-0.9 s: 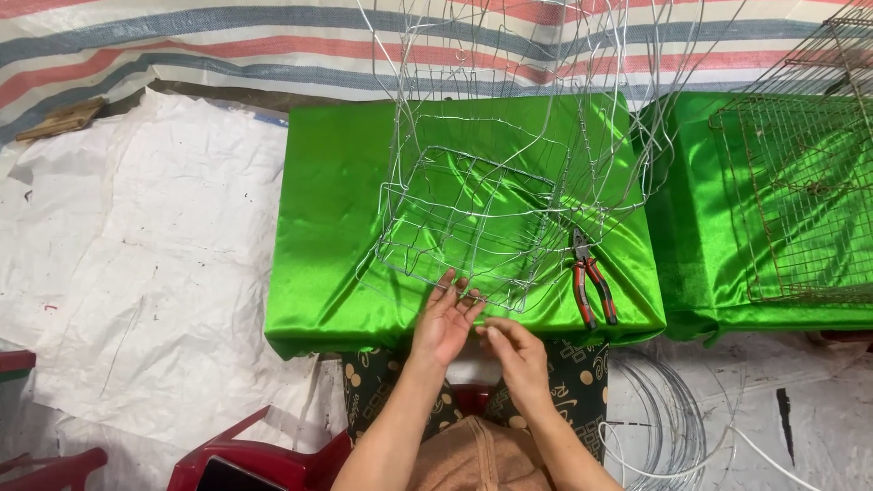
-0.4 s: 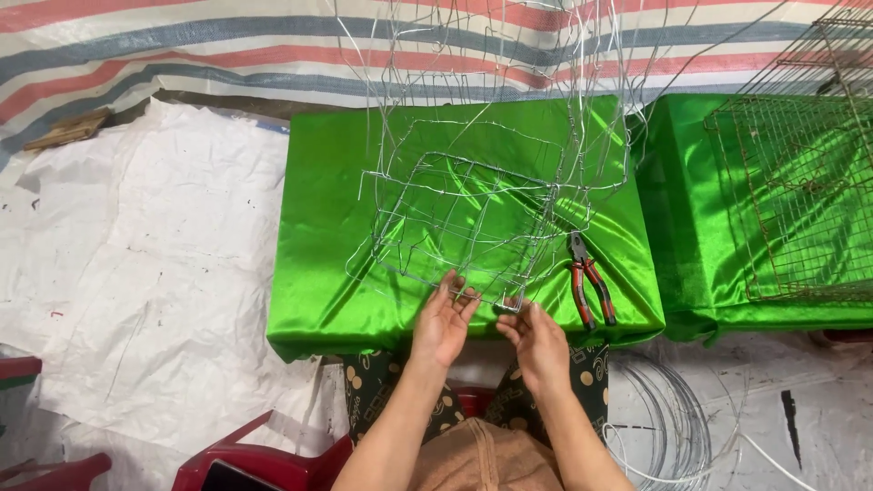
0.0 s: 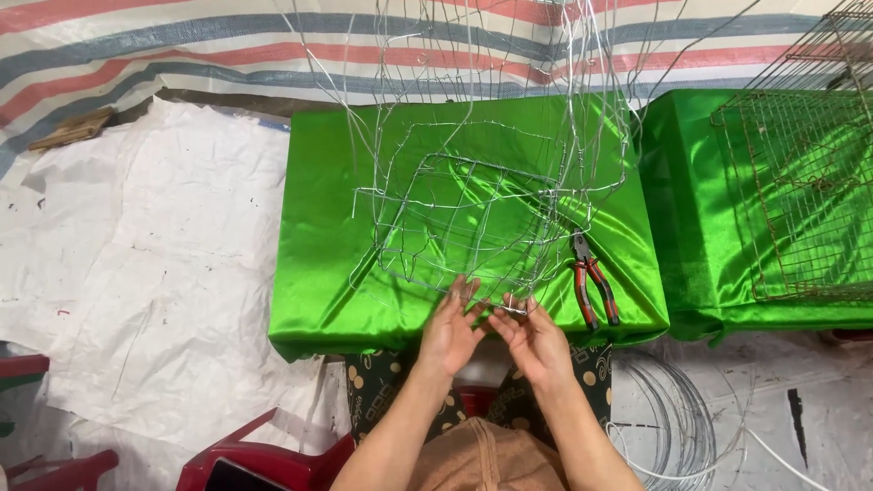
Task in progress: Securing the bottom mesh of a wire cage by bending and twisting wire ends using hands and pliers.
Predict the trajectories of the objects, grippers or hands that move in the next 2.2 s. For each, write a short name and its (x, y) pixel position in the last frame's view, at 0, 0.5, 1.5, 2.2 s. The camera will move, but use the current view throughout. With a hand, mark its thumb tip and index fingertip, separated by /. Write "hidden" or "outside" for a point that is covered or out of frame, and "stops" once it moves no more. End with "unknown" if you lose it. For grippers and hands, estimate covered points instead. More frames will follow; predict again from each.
unfinished silver wire cage: (480, 195) (482, 198) (487, 197) (497, 199)
left hand: (455, 291)/(463, 274) (470, 299)/(466, 283) (490, 304)/(489, 291) (501, 312)/(501, 313)
right hand: (532, 299)/(522, 303) (543, 299)/(534, 304) (553, 295)/(541, 300) (505, 317)/(513, 303)

